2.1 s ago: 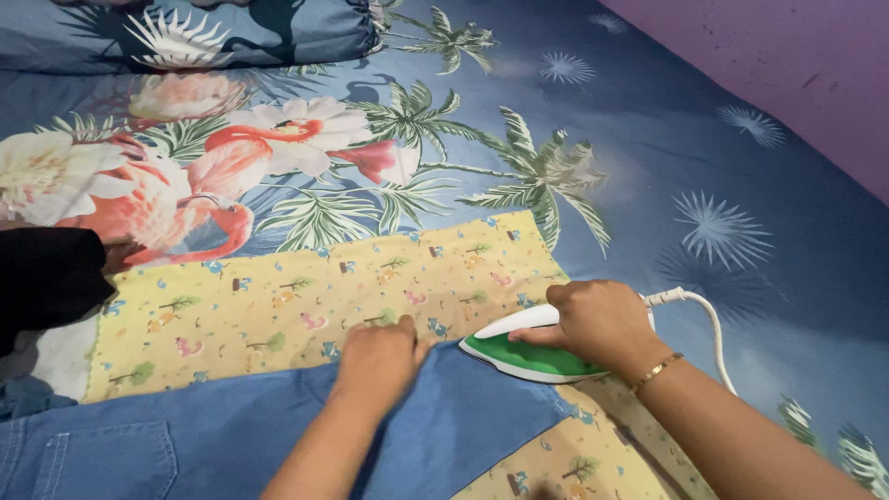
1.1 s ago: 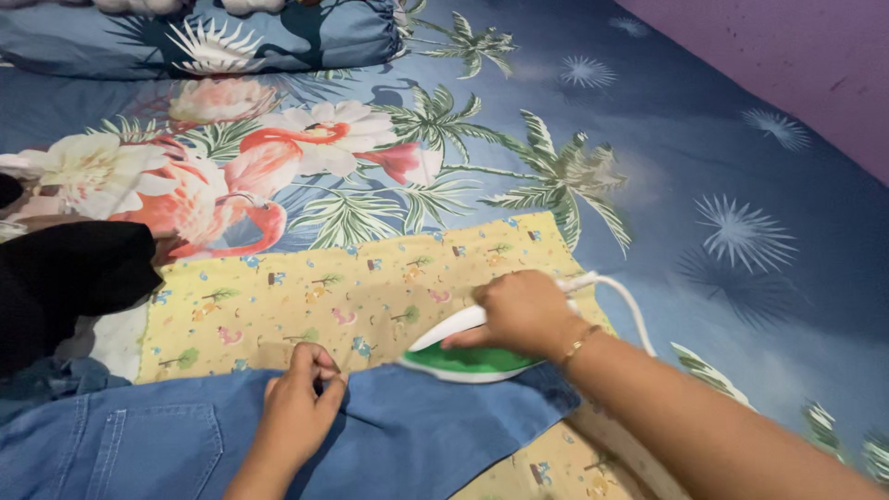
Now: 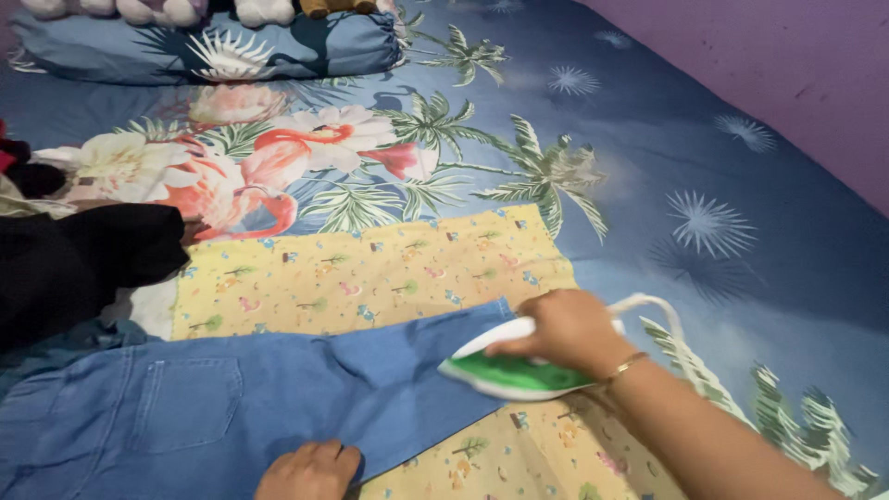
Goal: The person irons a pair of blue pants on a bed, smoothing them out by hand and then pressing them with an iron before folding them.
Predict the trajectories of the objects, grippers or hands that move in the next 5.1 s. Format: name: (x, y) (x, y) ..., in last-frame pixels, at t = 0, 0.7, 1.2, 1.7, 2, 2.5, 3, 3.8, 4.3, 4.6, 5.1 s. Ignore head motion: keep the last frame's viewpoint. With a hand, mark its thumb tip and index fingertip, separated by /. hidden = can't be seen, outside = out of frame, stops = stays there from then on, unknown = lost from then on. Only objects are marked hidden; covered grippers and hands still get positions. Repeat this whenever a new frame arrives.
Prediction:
green and white iron: (528, 361) (519, 370) (266, 363) (256, 365) (365, 344) (435, 332) (314, 352) (570, 324) stops
blue denim pants: (278, 403) (259, 427) (259, 427) (259, 427) (257, 423) (254, 425) (254, 425) (254, 425) (252, 431) (332, 422) (366, 399)
left hand: (341, 482)/(345, 460) (262, 427)/(238, 381) (256, 429)/(223, 374) (256, 431)/(223, 374) (296, 381)/(261, 362) (238, 369)/(229, 334) (220, 383)/(221, 346) (270, 392)/(267, 347) outside (334, 323)/(325, 287) outside/(214, 490)
right hand: (491, 354)/(540, 335) (509, 350)/(555, 329) (278, 340)/(340, 315) (257, 339)/(322, 321) (368, 334)/(417, 309) (448, 331)/(488, 308) (319, 349)/(373, 324) (507, 335)/(519, 299) (464, 480)/(452, 446) (482, 323)/(487, 297) (486, 444)/(462, 422)

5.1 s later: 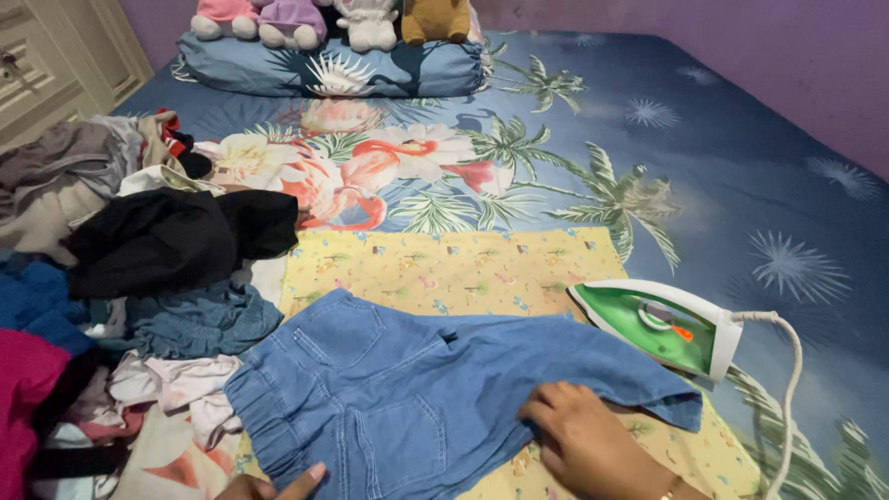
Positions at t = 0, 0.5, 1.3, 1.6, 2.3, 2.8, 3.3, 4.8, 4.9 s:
blue denim pants: (431, 389) (451, 255) (452, 390) (445, 379) (447, 394) (447, 391) (446, 394) (455, 398) (458, 400)
left hand: (313, 482)/(290, 448) (275, 201)/(279, 217) (345, 458)/(302, 396) (407, 489)/(402, 459) outside/(456, 494) outside outside/(437, 403) (546, 482)/(539, 423) outside/(543, 413)
right hand: (548, 444)/(526, 419) (669, 222)/(672, 214) (478, 459)/(476, 447) (486, 447)/(480, 437) (475, 365)/(477, 346) (471, 371)/(480, 360) (519, 462)/(511, 391) outside outside/(590, 493)

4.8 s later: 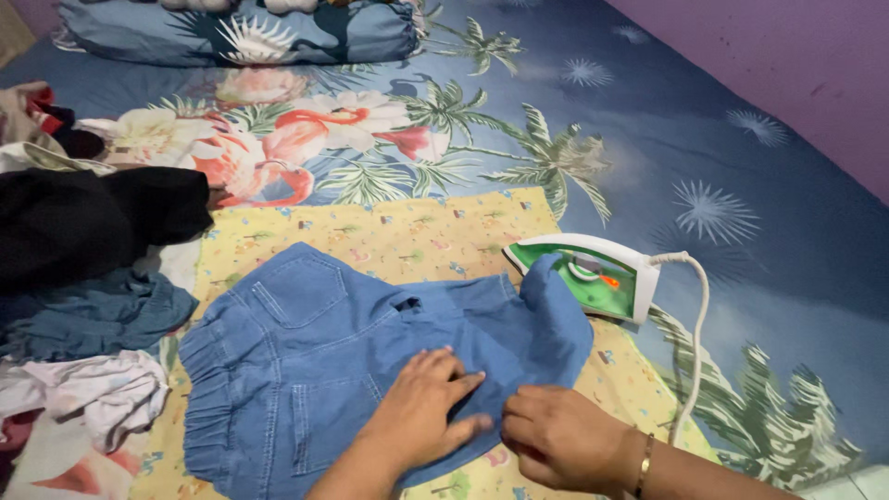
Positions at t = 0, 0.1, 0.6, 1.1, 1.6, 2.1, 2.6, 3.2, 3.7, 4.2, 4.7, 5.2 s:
green and white iron: (585, 275) (585, 275) (585, 275) (585, 275) (586, 271) (544, 228) (265, 424) (209, 428) (282, 461) (232, 491) (417, 402) (437, 427)
blue denim pants: (382, 361) (385, 362) (382, 363) (374, 377) (374, 377) (374, 377) (387, 368) (357, 377) (341, 383) (341, 383) (353, 377) (352, 388)
left hand: (484, 432)/(478, 378) (492, 464)/(482, 369) (490, 462)/(479, 353) (482, 485)/(446, 334) (512, 473)/(493, 387) (241, 416)/(168, 380) (239, 459)/(230, 480) (221, 492)/outside (186, 494)/(188, 498) (112, 396)/(114, 404) (205, 474)/(176, 490) (201, 460)/(200, 449)
right hand: (523, 458)/(521, 444) (517, 449)/(523, 437) (495, 400)/(496, 389) (474, 402)/(472, 331) (552, 263)/(575, 241) (519, 202)/(551, 201) (214, 410)/(254, 380) (142, 417)/(193, 386) (247, 449)/(303, 409) outside/(207, 464) (390, 410)/(424, 372) (401, 437)/(431, 397)

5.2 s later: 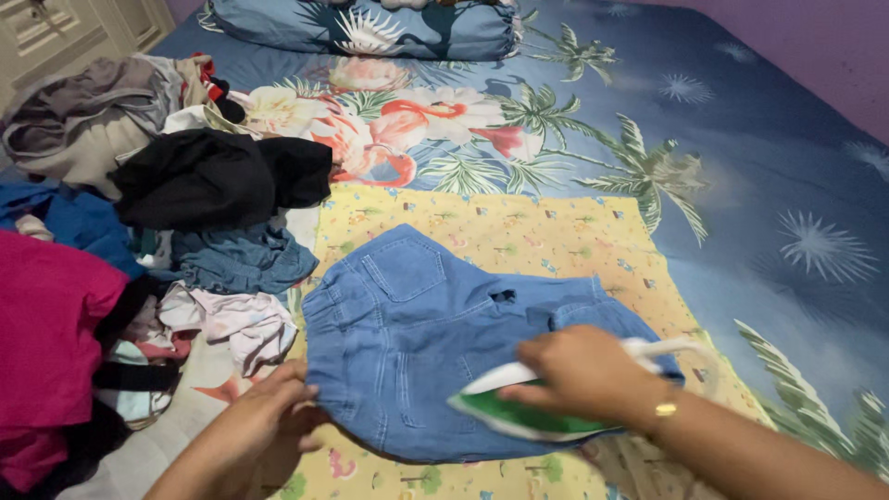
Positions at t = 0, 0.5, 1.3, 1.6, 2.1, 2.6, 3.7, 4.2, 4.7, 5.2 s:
green and white iron: (549, 396) (536, 412) (473, 420) (435, 435) (485, 358) (491, 366) (428, 375) (577, 396) (545, 353) (584, 375)
left hand: (320, 393)/(316, 385) (357, 417)/(315, 359) (310, 402)/(301, 414) (300, 404)/(290, 415) (323, 353)/(302, 360) (309, 355)/(296, 362) (313, 358)/(304, 357) (461, 398)/(434, 328) (465, 422)/(431, 332) (460, 426)/(429, 336)
right hand: (507, 402)/(533, 373) (498, 433)/(534, 396) (424, 443)/(465, 401) (375, 447)/(420, 414) (433, 343)/(475, 328) (442, 361)/(486, 338) (365, 358)/(411, 348) (522, 379)/(557, 362) (500, 322)/(540, 321) (530, 353)/(572, 347)

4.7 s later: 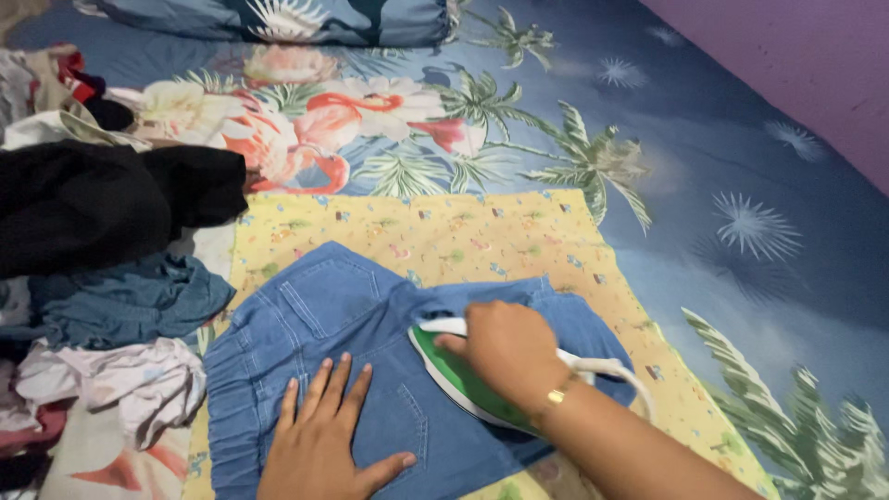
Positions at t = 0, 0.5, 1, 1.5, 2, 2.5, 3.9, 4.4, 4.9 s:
green and white iron: (489, 372) (532, 392) (501, 450) (573, 413) (624, 346) (454, 403) (595, 359) (570, 321) (621, 294)
blue denim pants: (400, 368) (400, 368) (400, 368) (404, 370) (416, 361) (415, 341) (410, 357) (410, 357) (422, 337)
left hand: (409, 460)/(365, 361) (404, 463)/(364, 364) (341, 391)/(330, 365) (368, 488)/(372, 470) (277, 441)/(275, 395) (308, 397)/(271, 426) (377, 387)/(384, 339) (367, 385)/(372, 335) (273, 405)/(282, 344)
right hand: (438, 344)/(482, 336) (473, 375)/(517, 361) (461, 487)/(495, 428) (527, 422)/(554, 389) (556, 328)/(594, 318) (393, 415)/(444, 379) (539, 359)/(579, 338) (526, 323)/(554, 300) (519, 429)/(530, 382)

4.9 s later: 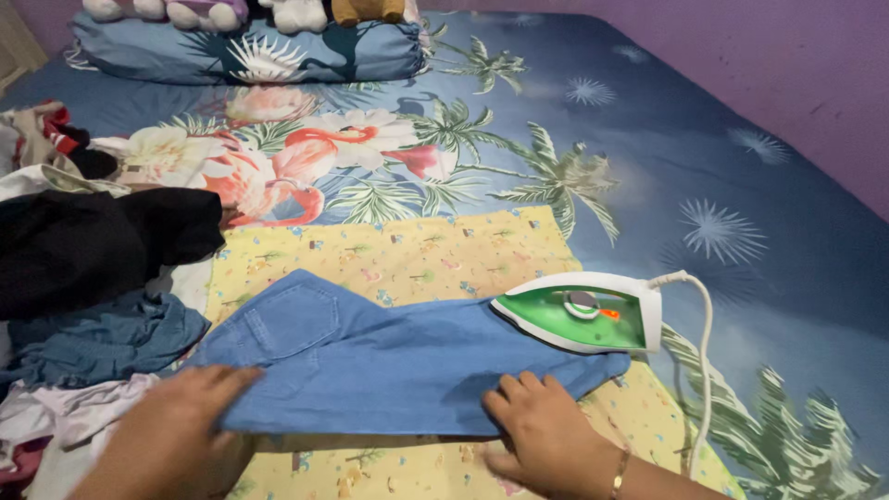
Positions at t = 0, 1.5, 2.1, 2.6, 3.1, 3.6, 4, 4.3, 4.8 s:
green and white iron: (581, 312) (568, 308) (442, 417) (419, 422) (394, 401) (407, 426) (646, 419) (619, 423) (513, 469)
blue denim pants: (389, 364) (318, 418) stops
left hand: (240, 441)/(250, 377) (408, 455)/(369, 350) (304, 408)/(295, 358) (302, 408)/(291, 361) (276, 409)/(270, 373) (281, 408)/(270, 367) (395, 424)/(384, 367) (384, 442)/(369, 387) (303, 424)/(279, 374)
right hand: (486, 453)/(496, 404) (542, 296)/(583, 279) (407, 394)/(452, 375) (379, 398)/(427, 381) (345, 378)/(396, 365) (356, 403)/(408, 389) (595, 379)/(642, 383) (590, 419)/(619, 389) (481, 482)/(514, 440)

